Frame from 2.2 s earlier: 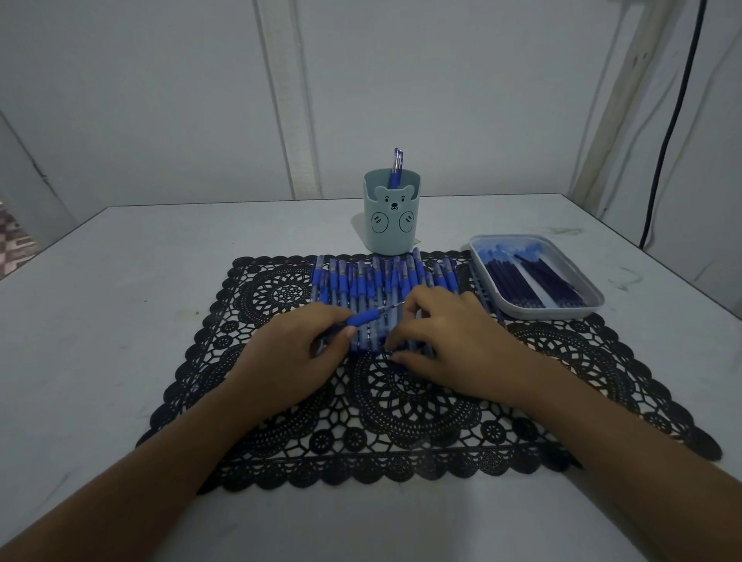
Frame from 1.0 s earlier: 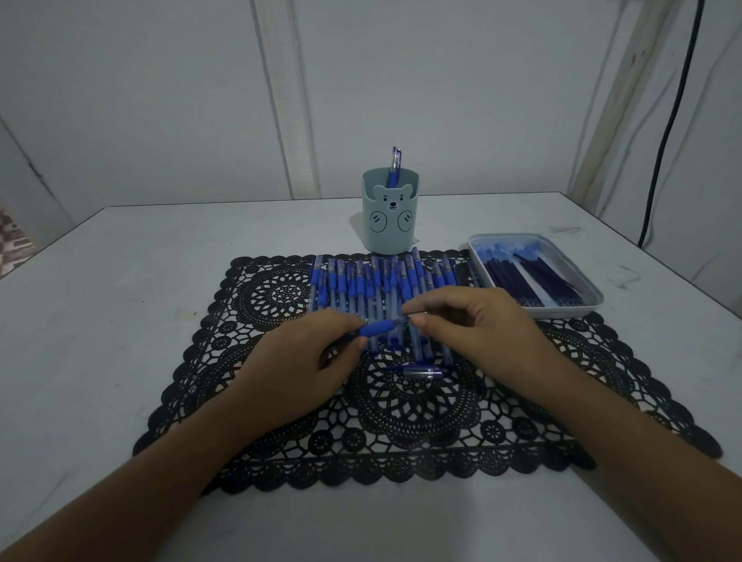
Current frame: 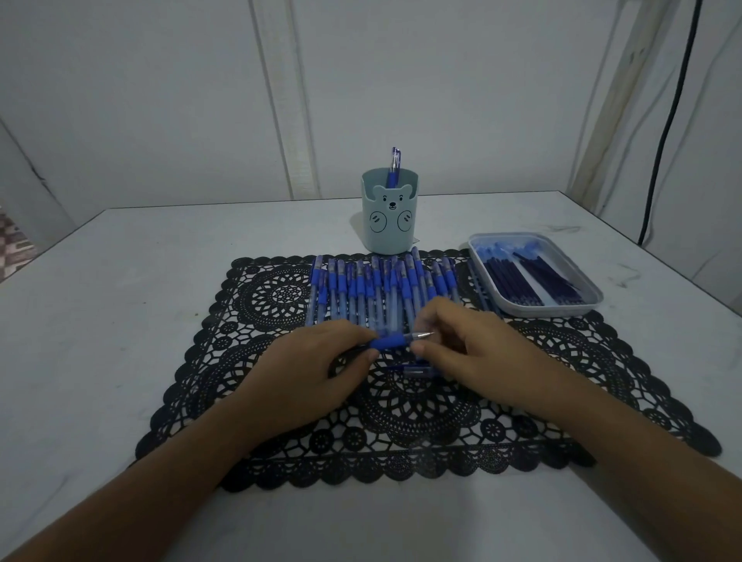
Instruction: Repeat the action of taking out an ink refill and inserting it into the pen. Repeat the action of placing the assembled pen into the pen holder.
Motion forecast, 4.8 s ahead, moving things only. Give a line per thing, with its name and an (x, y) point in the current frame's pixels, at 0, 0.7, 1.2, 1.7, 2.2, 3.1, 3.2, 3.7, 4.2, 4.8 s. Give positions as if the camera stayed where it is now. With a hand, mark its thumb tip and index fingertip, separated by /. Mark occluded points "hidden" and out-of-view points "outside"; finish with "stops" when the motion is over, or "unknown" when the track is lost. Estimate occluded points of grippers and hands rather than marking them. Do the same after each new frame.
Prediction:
blue gel pen: (378, 342) (360, 330) (357, 327) (362, 330) (373, 338) (337, 184) (338, 119) (391, 151) (416, 190) (416, 190)
blue gel pen: (312, 297) (312, 297) (312, 297) (312, 297) (312, 297) (312, 297) (312, 297) (312, 297) (312, 297) (299, 318)
clear blue pen cap: (414, 370) (412, 368) (435, 320) (436, 315) (408, 333) (356, 159) (350, 87) (395, 130) (429, 174) (429, 174)
silver pen tip cone: (422, 335) (405, 318) (400, 315) (405, 320) hidden hidden hidden hidden hidden hidden
left hand: (380, 351)/(389, 334) (365, 335)/(370, 330) (361, 334)/(369, 324) (366, 338)/(371, 332) (387, 345)/(392, 335) (339, 182)/(343, 176) (338, 119)/(341, 111) (383, 156)/(384, 159) (324, 244)/(324, 248) (316, 288)/(312, 278)
right hand: (407, 343)/(410, 345) (411, 372)/(420, 347) (433, 322)/(435, 323) (427, 314)/(424, 315) (410, 328)/(400, 325) (416, 325)/(410, 284) stops

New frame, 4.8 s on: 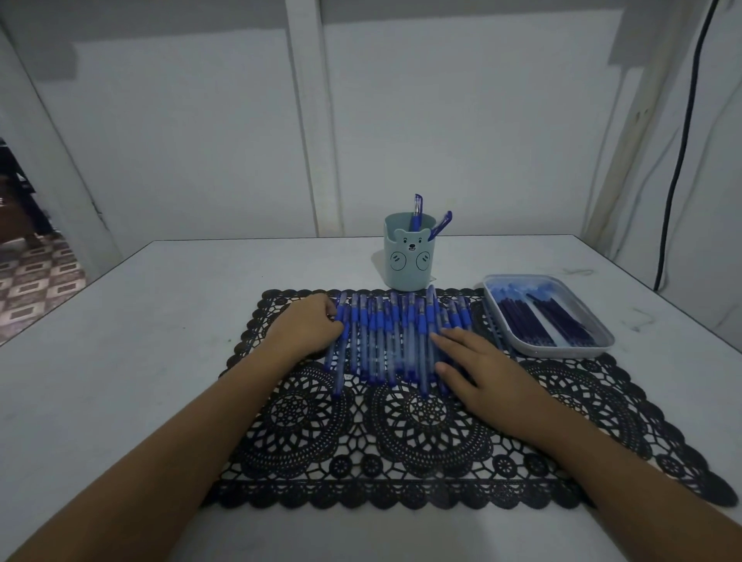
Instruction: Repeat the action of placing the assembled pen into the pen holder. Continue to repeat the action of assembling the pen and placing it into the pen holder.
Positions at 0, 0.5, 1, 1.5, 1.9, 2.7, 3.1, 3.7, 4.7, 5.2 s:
blue gel pen: (330, 348) (343, 299) (416, 375) (424, 385) (393, 364) (416, 383) (410, 380) (408, 379) (391, 370) (395, 369)
clear blue pen cap: (342, 300) (359, 275) (429, 372) (434, 384) (451, 364) (466, 413) stops
silver pen tip cone: hidden hidden hidden hidden (424, 348) (439, 372) (440, 373) (441, 371) (430, 406) hidden
left hand: (339, 321)/(335, 311) (334, 300)/(334, 281) (409, 379)/(415, 364) (409, 383)/(413, 384) (380, 360)/(378, 363) (401, 376)/(413, 376) (395, 374)/(410, 382) (391, 372)/(403, 375) (372, 359)/(378, 369) (374, 358)/(379, 371)
right hand: (431, 358)/(424, 320) (436, 351)/(429, 314) (430, 376)/(426, 362) (421, 395)/(424, 388) (452, 370)/(429, 355) (433, 357)/(445, 389) (435, 357)/(440, 386) (432, 366)/(433, 378) (432, 414)/(416, 404) (437, 372)/(433, 365)

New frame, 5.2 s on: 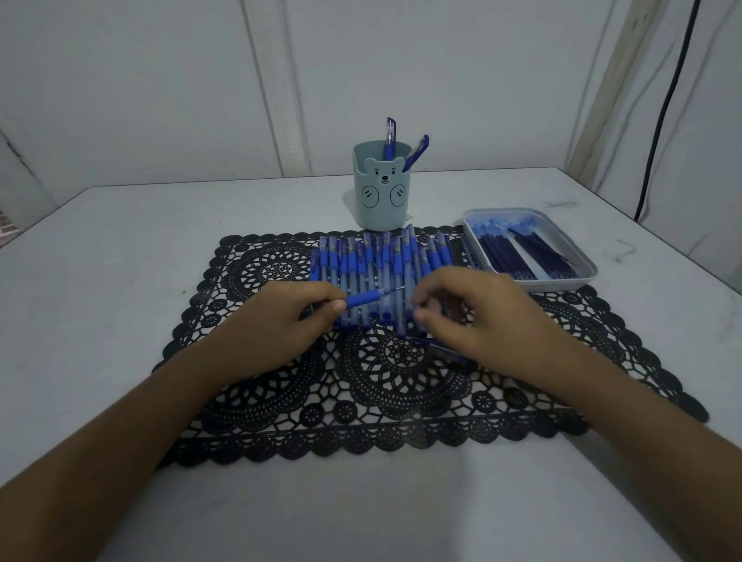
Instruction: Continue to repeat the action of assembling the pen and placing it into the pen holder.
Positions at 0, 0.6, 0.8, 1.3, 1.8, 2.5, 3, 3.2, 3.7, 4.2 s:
blue gel pen: (354, 301) (341, 292) (335, 284) (348, 292) (351, 292) (353, 294) (353, 294) (351, 290) (344, 280) (343, 277)
empty translucent ink refill: (394, 290) (441, 259) (487, 231) (481, 259) (474, 267) (474, 267) (474, 267) (474, 267) hidden hidden
full blue ink refill: hidden hidden hidden hidden hidden hidden (519, 244) (507, 211) (432, 262) (429, 265)
left hand: (344, 301)/(351, 314) (331, 293)/(341, 307) (321, 289)/(333, 294) (344, 295)/(348, 293) (345, 298)/(350, 297) (347, 298)/(355, 295) (347, 300)/(355, 295) (344, 297)/(352, 294) (343, 285)/(357, 269) (339, 279)/(353, 270)
right hand: (413, 311)/(408, 304) (499, 236)/(499, 254) (529, 231)/(528, 241) (496, 236)/(505, 251) (519, 258)/(531, 267) (517, 251)/(524, 262) (518, 259)/(529, 268) (527, 226)/(526, 234) (464, 263)/(449, 256) (456, 270)/(440, 259)

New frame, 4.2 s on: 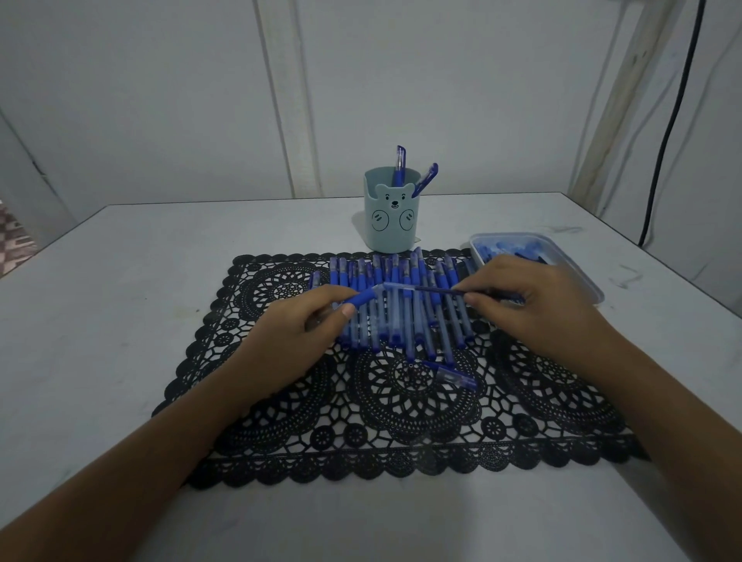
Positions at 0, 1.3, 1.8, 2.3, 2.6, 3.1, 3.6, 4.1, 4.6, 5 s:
blue gel pen: (355, 300) (357, 312) (364, 320) (375, 327) (387, 336) (383, 336) (389, 338) (372, 326) (376, 329) (390, 343)
clear blue pen cap: (454, 377) (454, 377) (454, 377) (454, 377) (454, 377) (454, 377) (454, 377) (449, 371) (444, 318) (429, 335)
silver pen tip cone: hidden (417, 351) (430, 302) (417, 317) (426, 330) (426, 331) (426, 334) (414, 319) (415, 326) hidden
full blue ink refill: (438, 290) (395, 300) (403, 308) hidden hidden hidden hidden hidden hidden hidden
left hand: (351, 302)/(365, 294) (360, 315)/(370, 297) (370, 321)/(382, 302) (377, 330)/(392, 311) (388, 336)/(407, 321) (384, 337)/(402, 321) (386, 337)/(402, 322) (374, 329)/(385, 313) (376, 333)/(391, 326) (390, 346)/(403, 343)
right hand: (465, 295)/(450, 285) (415, 351)/(407, 348) (429, 306)/(423, 296) (419, 316)/(411, 310) (424, 304)/(421, 351) (410, 332)/(414, 346) (420, 317)/(442, 358) (440, 382)/(461, 370) (429, 321)/(426, 321) (414, 341)/(404, 334)

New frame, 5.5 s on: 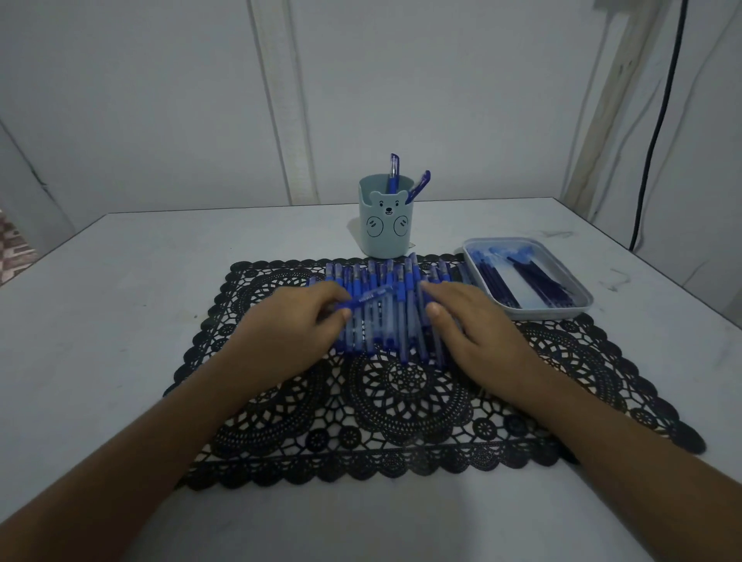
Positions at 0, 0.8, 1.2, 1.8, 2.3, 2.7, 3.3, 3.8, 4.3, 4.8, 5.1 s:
blue gel pen: (348, 305) (374, 161) (405, 186) stops
blue gel pen: (312, 283) (312, 283) (312, 283) (288, 321) (380, 351) (386, 352) (377, 349) (366, 338) (387, 348) (384, 356) (380, 350)
clear blue pen cap: (376, 294) (372, 138) (411, 177) stops
clear blue pen cap: (312, 284) (312, 284) (312, 284) (304, 284) (394, 350) (404, 351) (422, 345) (442, 368) (446, 380) stops
silver pen tip cone: hidden hidden hidden hidden hidden hidden hidden (405, 330) (415, 341) stops
left hand: (351, 307)/(357, 307) (372, 175)/(377, 177) (351, 188)/(355, 189) (300, 293)/(294, 298) (386, 353)/(388, 341) (383, 360)/(378, 361) (374, 355)/(375, 349) (368, 344)/(367, 342) (385, 356)/(387, 348) (389, 355)/(389, 377) (378, 351)/(386, 353)
right hand: (419, 304)/(416, 277) (415, 322)/(411, 285) (415, 321)/(410, 284) (420, 320)/(412, 291) (389, 357)/(388, 344) (398, 354)/(394, 351) (408, 340)/(407, 340) (412, 381)/(415, 361) (404, 334)/(424, 358) (410, 342)/(413, 352) (408, 349)/(411, 350)

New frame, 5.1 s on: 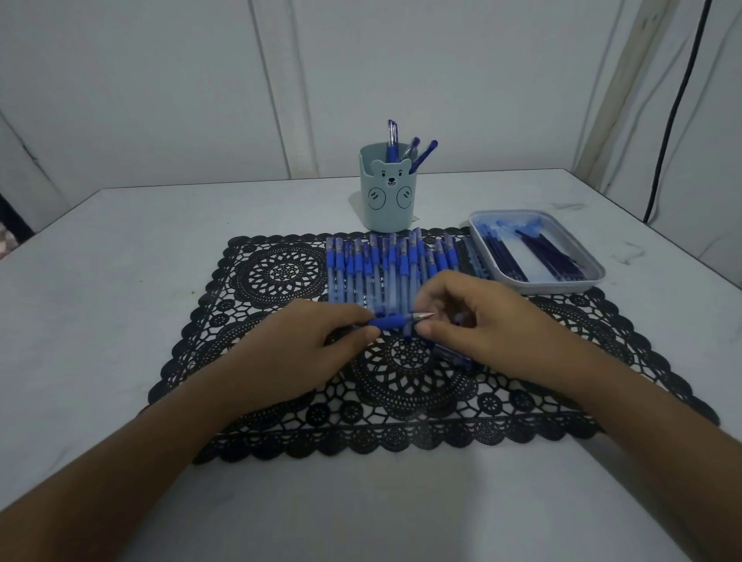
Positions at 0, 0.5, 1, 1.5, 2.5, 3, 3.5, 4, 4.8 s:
blue gel pen: (381, 322) (382, 329) (373, 317) (356, 308) stops
silver pen tip cone: (422, 315) (419, 325) (434, 296) (407, 352) hidden hidden hidden hidden hidden
empty translucent ink refill: hidden hidden (411, 306) (392, 299) (446, 266) (476, 258) (480, 269) stops
full blue ink refill: hidden hidden hidden hidden hidden hidden hidden (534, 244) (504, 218)
left hand: (380, 325)/(388, 328) (381, 332)/(393, 325) (367, 318)/(377, 327) (354, 310)/(359, 322) (348, 306)/(352, 320) (349, 308)/(346, 321) (350, 308)/(351, 321) (349, 309)/(353, 321) (349, 306)/(354, 315)
right hand: (411, 323)/(415, 323) (409, 319)/(419, 329) (421, 305)/(422, 296) (410, 359)/(398, 351) (507, 232)/(502, 239) (483, 274)/(490, 275) (533, 243)/(535, 246) (553, 252)/(552, 246) (535, 225)/(528, 219)

